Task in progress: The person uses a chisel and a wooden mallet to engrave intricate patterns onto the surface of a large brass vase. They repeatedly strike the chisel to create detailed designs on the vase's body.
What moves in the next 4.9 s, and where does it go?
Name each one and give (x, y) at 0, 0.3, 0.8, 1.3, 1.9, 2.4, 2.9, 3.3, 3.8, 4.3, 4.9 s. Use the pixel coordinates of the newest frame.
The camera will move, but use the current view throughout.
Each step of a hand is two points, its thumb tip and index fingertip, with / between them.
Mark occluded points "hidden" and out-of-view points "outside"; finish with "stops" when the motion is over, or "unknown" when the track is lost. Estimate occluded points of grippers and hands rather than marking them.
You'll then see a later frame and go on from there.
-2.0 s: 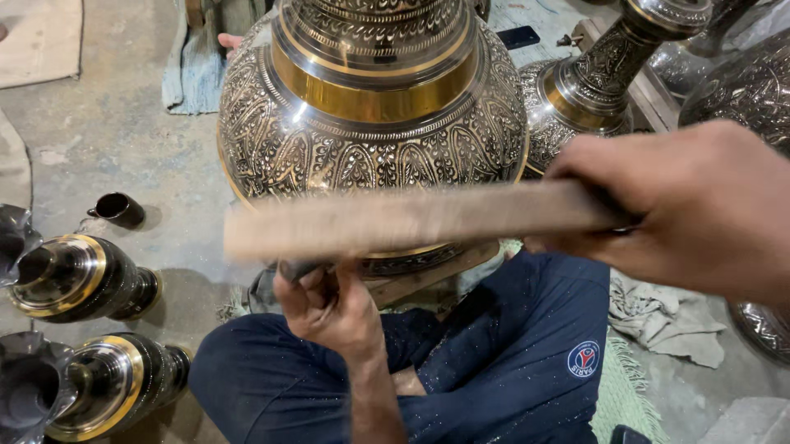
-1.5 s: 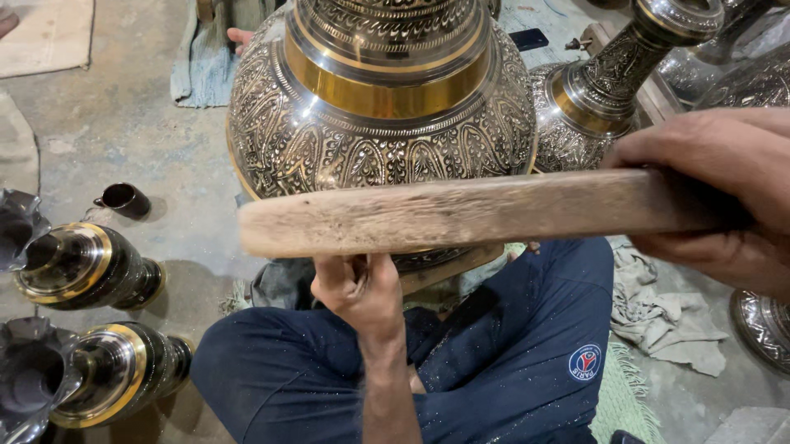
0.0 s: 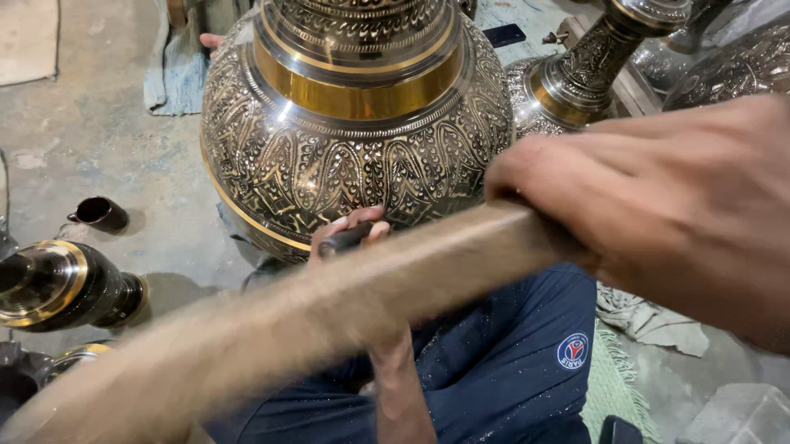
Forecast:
wooden mallet stick: (339, 308) (407, 261) (391, 297) (375, 333) (402, 327) (409, 314) (440, 279) (450, 301) (452, 313) (428, 277) (564, 240)
dark metal chisel: (346, 238) (345, 246) (343, 257) (344, 263) (341, 260) (349, 264) (363, 257) (355, 272) (353, 283) (381, 259) (424, 221)
left hand: (390, 248)/(340, 228) (337, 238)/(328, 217) (373, 255)/(338, 244) (376, 257)/(340, 248) (378, 247)/(337, 248) (366, 256)/(342, 237) (380, 257)/(347, 250) (374, 273)/(345, 254) (383, 268)/(354, 268) (378, 251)/(345, 248) (384, 233)/(420, 191)
right hand: (563, 231)/(535, 183) (559, 228)/(555, 201) (506, 239)/(511, 207) (512, 248)/(534, 230) (527, 247)/(551, 223) (544, 241)/(566, 218) (578, 265)/(581, 236) (576, 261)/(584, 230) (563, 273)/(567, 237) (551, 240)/(564, 220) (593, 299)/(598, 272)

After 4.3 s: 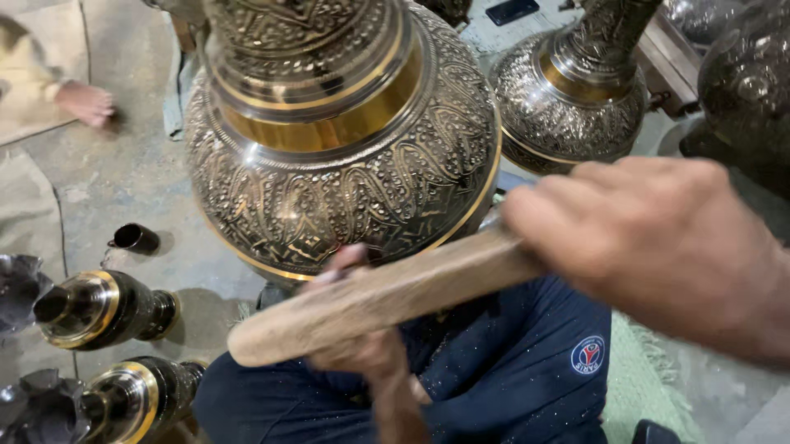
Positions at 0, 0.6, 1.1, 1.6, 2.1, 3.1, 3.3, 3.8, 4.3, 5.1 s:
wooden mallet stick: (413, 286) (570, 229) (636, 215) (532, 242) (669, 276) (537, 262) (513, 266) (572, 214) (545, 237) (596, 230)
dark metal chisel: (365, 271) (394, 233) (409, 239) (406, 245) (402, 251) (387, 266) (364, 270) (309, 280) (205, 327) (466, 212)
left hand: (362, 264)/(327, 264) (361, 248)/(383, 206) (368, 251)/(406, 210) (359, 263)/(398, 217) (362, 257)/(391, 224) (366, 288)/(393, 243) (367, 290)/(396, 248) (328, 273)/(319, 249) (244, 312)/(242, 293) (409, 247)/(475, 179)
right hand: (539, 237)/(551, 215) (605, 292)/(609, 261) (594, 266)/(597, 222) (598, 270)/(587, 226) (578, 269)/(577, 218) (581, 263)/(574, 232) (561, 263)/(572, 235) (576, 253)/(582, 227) (549, 277)/(563, 264) (590, 310)/(583, 277)

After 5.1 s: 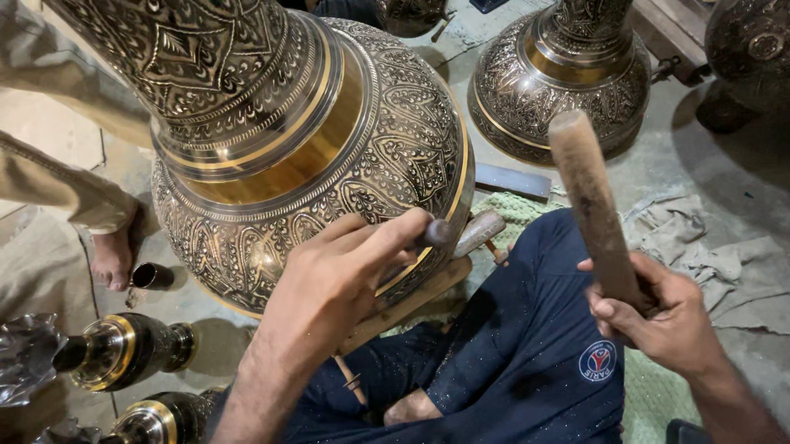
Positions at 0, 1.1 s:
wooden mallet stick: (597, 216) (494, 248)
left hand: (373, 277)/(418, 206) (381, 271)/(406, 252)
right hand: (599, 305)/(590, 268) (556, 289)/(556, 244)

